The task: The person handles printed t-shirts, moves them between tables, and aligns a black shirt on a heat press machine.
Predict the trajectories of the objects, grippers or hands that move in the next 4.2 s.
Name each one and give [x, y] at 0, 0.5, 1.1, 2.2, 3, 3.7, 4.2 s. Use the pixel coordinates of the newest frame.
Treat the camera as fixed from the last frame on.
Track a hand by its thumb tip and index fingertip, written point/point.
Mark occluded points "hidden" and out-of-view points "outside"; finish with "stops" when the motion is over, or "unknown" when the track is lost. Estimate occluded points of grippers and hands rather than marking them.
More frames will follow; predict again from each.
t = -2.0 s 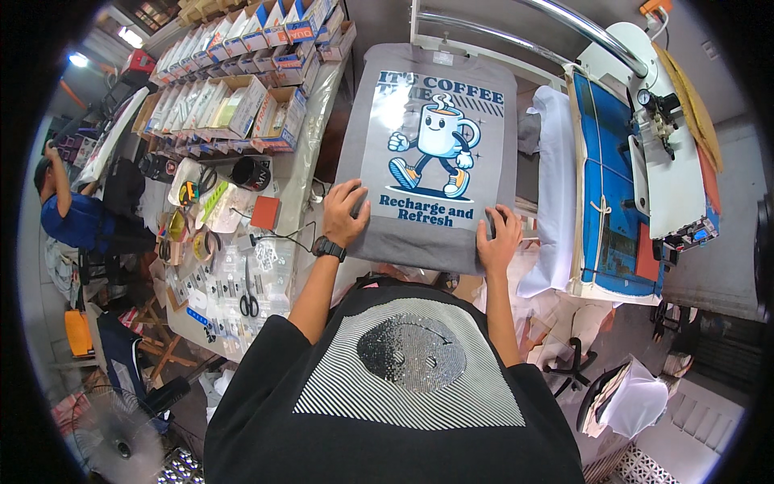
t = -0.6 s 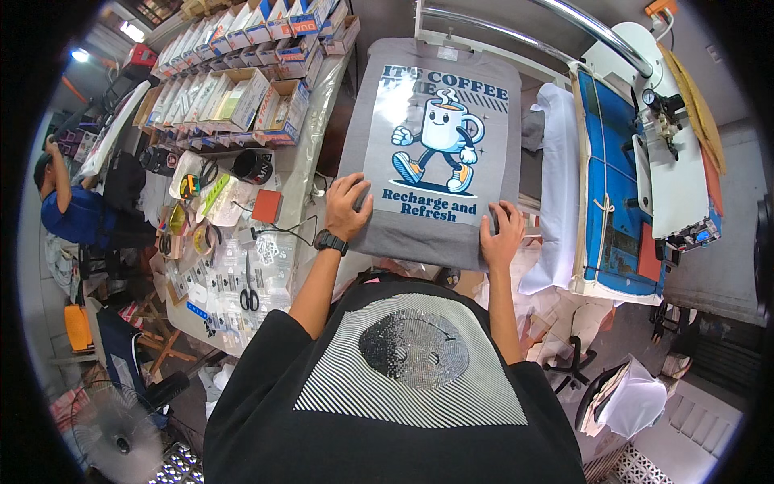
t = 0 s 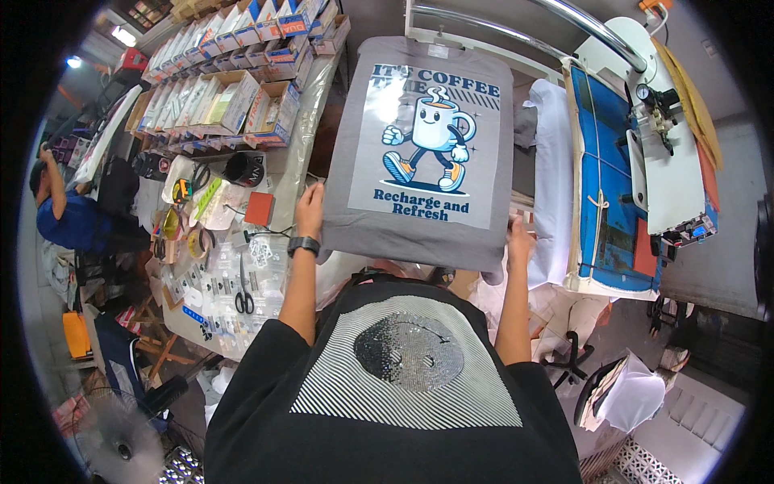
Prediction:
gray t-shirt with coffee mug print: [424, 150] [421, 155] [422, 153] [424, 157] [421, 163] [420, 168] [426, 165]
left hand: [322, 189]/[325, 189] [297, 224]/[308, 224] [291, 227]/[297, 225] [298, 228]/[304, 229] [292, 267]/[294, 265] [292, 264]/[293, 262] [298, 258]/[301, 258]
right hand: [512, 218]/[505, 215] [524, 244]/[518, 245] [527, 248]/[522, 248] [522, 259]/[515, 257] [510, 288]/[506, 288] [507, 294]/[505, 296] [512, 287]/[511, 287]

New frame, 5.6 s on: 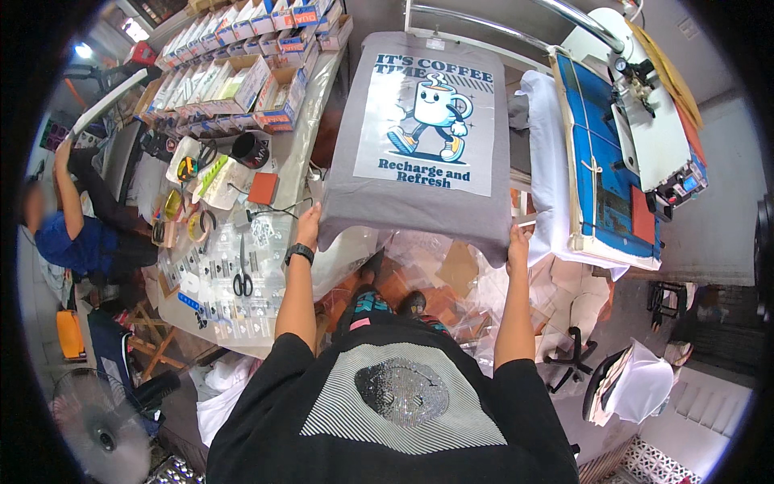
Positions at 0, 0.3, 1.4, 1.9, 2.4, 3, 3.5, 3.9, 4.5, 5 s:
left hand: [320, 203]/[328, 205] [314, 176]/[312, 169] [366, 165]/[366, 150] unknown
right hand: [513, 223]/[505, 223] [517, 206]/[518, 199] [487, 191]/[487, 182] [488, 190]/[487, 181] [489, 191]/[488, 180] [488, 195]/[488, 184] [487, 199]/[490, 185] [486, 198]/[489, 184] [486, 192]/[489, 179] [485, 191]/[489, 179]

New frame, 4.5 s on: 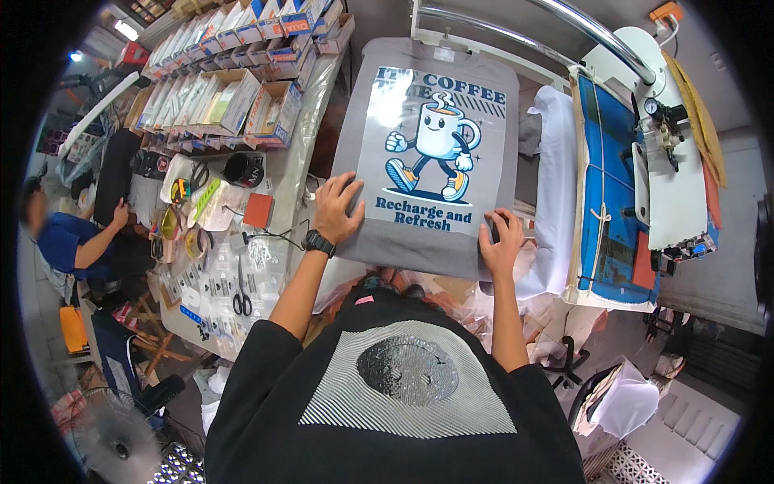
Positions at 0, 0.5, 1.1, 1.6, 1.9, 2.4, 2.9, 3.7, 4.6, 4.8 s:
right hand: [484, 229]/[489, 216] [483, 228]/[489, 216] [483, 228]/[488, 215] [483, 228]/[489, 214] [483, 228]/[488, 215] [515, 225]/[510, 219] [509, 258]/[501, 259] [559, 154]/[547, 147] [554, 162]/[551, 160] [549, 159]/[548, 156]

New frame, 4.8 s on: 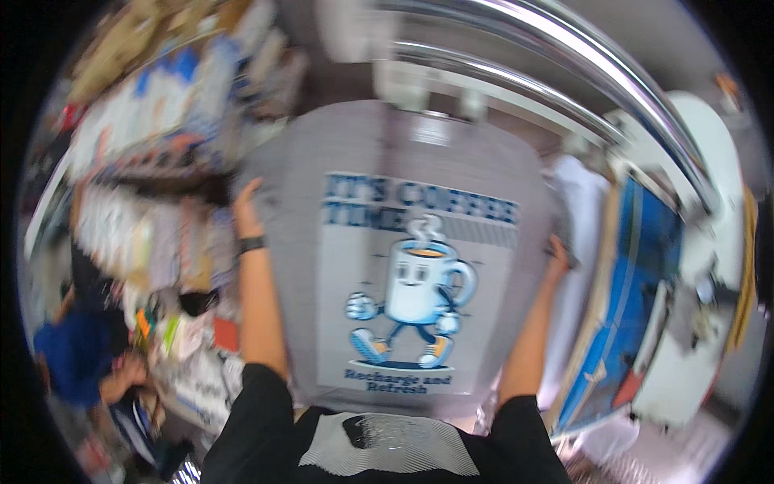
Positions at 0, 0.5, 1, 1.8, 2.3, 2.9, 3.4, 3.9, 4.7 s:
left hand: [256, 179]/[264, 171] [248, 179]/[255, 174] [256, 177]/[257, 171] [250, 178]/[254, 173] [317, 303]/[317, 280] [331, 309]/[331, 288] [330, 306]/[332, 286] [326, 304]/[328, 285] [328, 363]/[324, 348]
right hand: [557, 244]/[556, 237] [548, 237]/[546, 233] [550, 239]/[550, 235] [553, 236]/[552, 231] [491, 323]/[502, 306] [477, 323]/[487, 307] [477, 323]/[487, 307] [483, 320]/[492, 306] [464, 372]/[471, 361]

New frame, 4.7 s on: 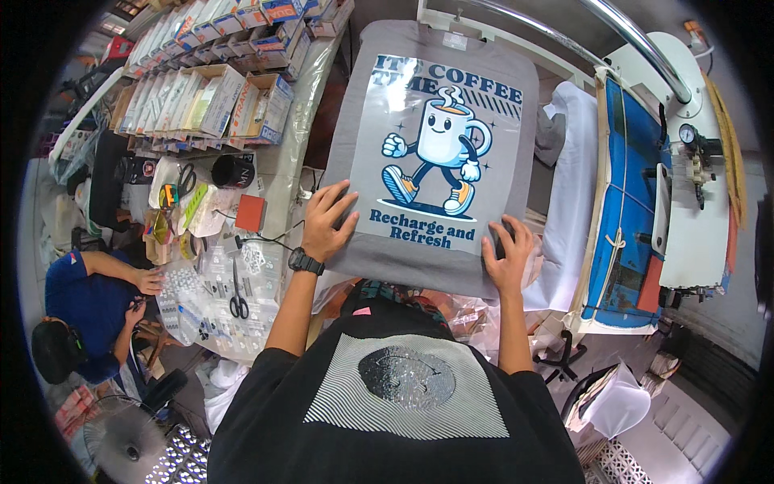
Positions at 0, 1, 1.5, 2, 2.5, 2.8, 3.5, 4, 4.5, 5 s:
gray t-shirt with coffee mug print: [435, 157] [435, 157] [435, 157] [435, 157] [426, 158] [420, 162] [431, 161] [434, 155] [435, 155] [431, 164]
left hand: [355, 214]/[355, 195] [355, 212]/[355, 194] [355, 213]/[354, 193] [340, 195]/[335, 177] [322, 98]/[355, 107] [274, 101]/[289, 91] [301, 87]/[306, 86] [320, 85]/[328, 87] [336, 108]/[346, 111] [344, 122]/[352, 126]
right hand: [487, 242]/[493, 227] [487, 241]/[495, 226] [487, 241]/[495, 226] [522, 227]/[523, 217] [551, 146]/[518, 151] [574, 156]/[567, 151] [557, 146]/[556, 146] [559, 150]/[549, 151] [536, 155]/[522, 158] [524, 167]/[516, 174]

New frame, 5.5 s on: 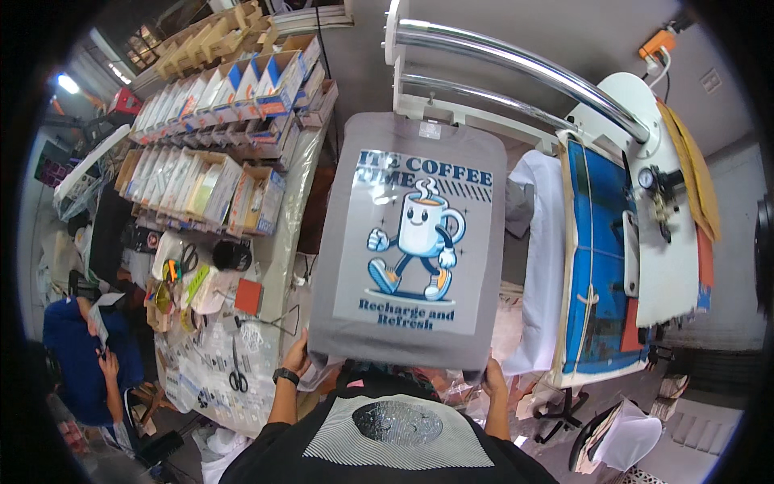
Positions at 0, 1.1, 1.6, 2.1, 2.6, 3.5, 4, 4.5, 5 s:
left hand: [304, 329]/[320, 329] [349, 308]/[348, 299] [348, 308]/[347, 299] [347, 307]/[346, 298] [310, 307]/[313, 305] [344, 301]/[342, 291] stops
right hand: [491, 348]/[472, 354] [466, 324]/[467, 314] [467, 323]/[468, 313] [467, 324]/[469, 313] [496, 330]/[491, 326] [464, 329]/[469, 319] [464, 330]/[468, 320] [464, 329]/[468, 320] [469, 337]/[473, 327]

